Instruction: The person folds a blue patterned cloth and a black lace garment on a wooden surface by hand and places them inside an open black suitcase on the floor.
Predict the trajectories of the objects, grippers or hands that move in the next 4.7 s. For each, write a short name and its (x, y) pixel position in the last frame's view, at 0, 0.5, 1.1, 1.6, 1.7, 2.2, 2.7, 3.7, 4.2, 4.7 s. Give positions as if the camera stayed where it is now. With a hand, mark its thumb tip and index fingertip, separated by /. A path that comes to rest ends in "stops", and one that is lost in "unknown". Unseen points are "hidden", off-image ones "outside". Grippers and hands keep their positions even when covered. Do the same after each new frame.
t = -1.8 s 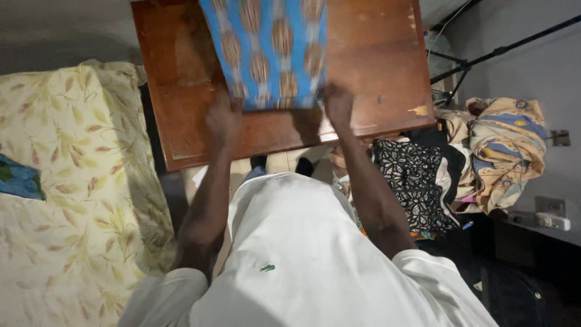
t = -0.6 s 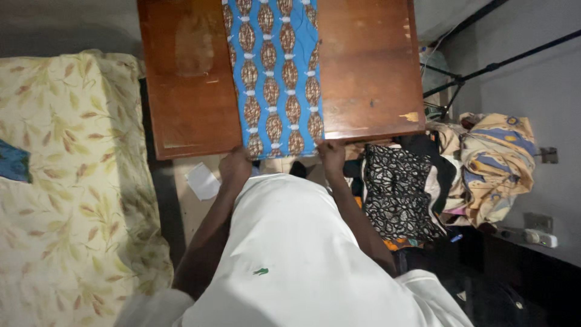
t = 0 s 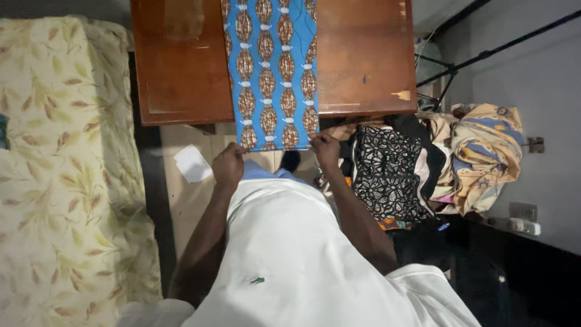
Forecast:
blue patterned cloth: (272, 68) (256, 103) (261, 111) (277, 134) (281, 140) (290, 177) (297, 185) outside outside outside
left hand: (239, 152)/(240, 150) (223, 183)/(225, 182) (231, 198)/(232, 196) (242, 216)/(243, 215) (248, 221)/(248, 220) (247, 237)/(249, 237) (248, 236)/(252, 232) outside outside outside
right hand: (314, 139)/(310, 137) (304, 166)/(302, 164) (308, 174)/(306, 175) (331, 193)/(327, 191) (337, 197)/(334, 194) (350, 216)/(348, 213) (367, 213)/(363, 207) (380, 2)/outside outside outside

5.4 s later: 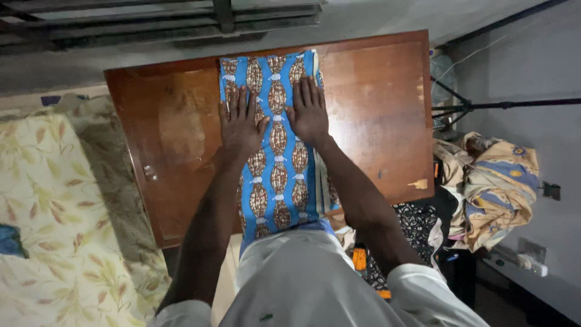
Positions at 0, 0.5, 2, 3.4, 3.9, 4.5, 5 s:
blue patterned cloth: (277, 145) (268, 144) (281, 178) (288, 196) (289, 185) (285, 178) (282, 192)
left hand: (267, 114)/(251, 88) (271, 179)/(263, 151) (263, 256)/(271, 232) (255, 193)/(251, 170) (252, 182)/(241, 158) (268, 193)/(246, 165) (262, 208)/(241, 191)
right hand: (287, 105)/(298, 79) (278, 164)/(287, 137) (310, 242)/(302, 226) (328, 182)/(328, 173) (330, 154)/(332, 147) (313, 189)/(316, 169) (318, 201)/(325, 187)

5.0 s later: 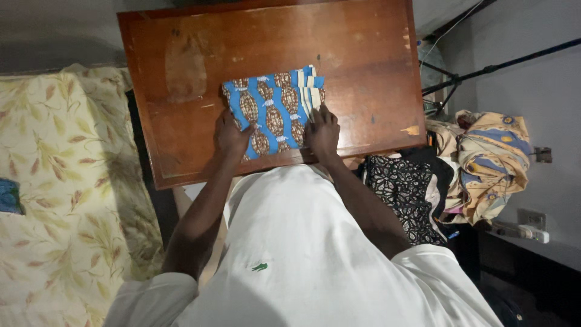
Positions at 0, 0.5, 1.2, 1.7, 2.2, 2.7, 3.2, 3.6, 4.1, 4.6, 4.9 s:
blue patterned cloth: (273, 112) (275, 140) (273, 122) (274, 104) (268, 109) (273, 93) (270, 90) (267, 100) (272, 122) (268, 140) (253, 139)
left hand: (254, 127)/(234, 109) (248, 138)/(247, 131) (206, 115)/(217, 117) (274, 109)/(267, 88) (269, 127)/(258, 104) (275, 90)/(269, 67) (268, 90)/(259, 65) (246, 123)/(230, 103) (248, 141)/(242, 138) (239, 144)/(231, 126) (223, 138)/(225, 126)
right hand: (308, 123)/(314, 109) (305, 140)/(312, 127) (344, 106)/(336, 103) (287, 108)/(299, 89) (276, 127)/(291, 104) (277, 88)/(286, 63) (281, 85)/(294, 64) (298, 122)/(310, 105) (312, 134)/(321, 124) (302, 163)/(305, 162) (280, 174)/(291, 164)

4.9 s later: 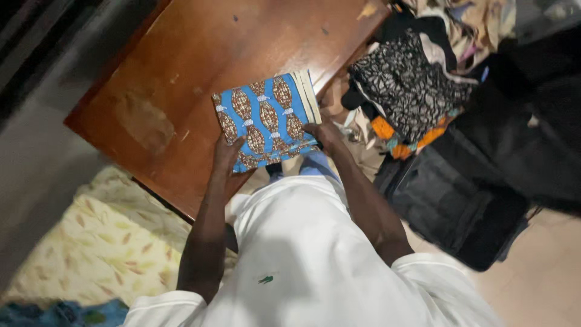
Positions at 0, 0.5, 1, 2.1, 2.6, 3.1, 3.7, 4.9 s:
blue patterned cloth: (267, 120) (290, 128) (332, 179) (380, 212) (373, 220) (368, 245) (380, 215) (359, 220)
left hand: (245, 137)/(238, 127) (264, 139)/(262, 130) (330, 200)/(328, 190) (401, 226)/(400, 219) (394, 229)/(388, 225) (387, 259)/(383, 258) (387, 234)/(383, 222) (396, 238)/(390, 220)
right hand: (308, 131)/(311, 118) (327, 155)/(331, 144) (383, 224)/(390, 212) (448, 261)/(454, 252) (439, 262)/(443, 253) (434, 277)/(434, 268) (426, 255)/(436, 246) (401, 236)/(412, 226)

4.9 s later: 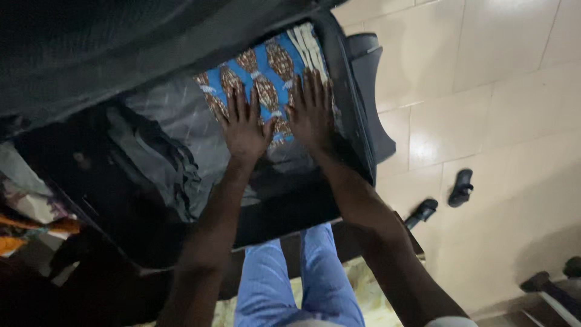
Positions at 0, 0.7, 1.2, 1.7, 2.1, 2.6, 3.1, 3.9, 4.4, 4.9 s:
blue patterned cloth: (265, 86) outside stops
left hand: (274, 113)/(254, 85) (255, 130)/(237, 104) (258, 117)/(235, 82) (144, 65)/(104, 8) (30, 72)/outside outside unknown
right hand: (285, 102)/(298, 71) (291, 118)/(297, 100) (309, 138)/(303, 126) (312, 97)/(299, 81) (277, 86)/(264, 73) outside unknown

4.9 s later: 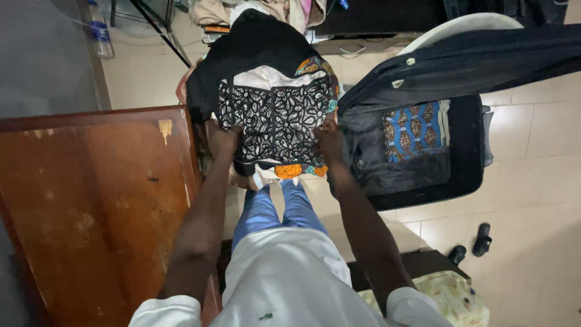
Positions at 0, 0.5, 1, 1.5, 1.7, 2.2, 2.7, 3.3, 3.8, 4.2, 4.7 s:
black lace garment: (275, 118) (262, 149) (233, 213) outside outside outside outside outside outside outside outside
left hand: (238, 126)/(217, 117) (237, 155)/(228, 138) (189, 246)/(193, 233) outside outside outside outside outside outside outside outside
right hand: (314, 131)/(322, 126) (298, 158)/(297, 138) (272, 233)/(257, 210) outside outside outside outside (81, 318)/(83, 312) outside outside/(133, 318) outside

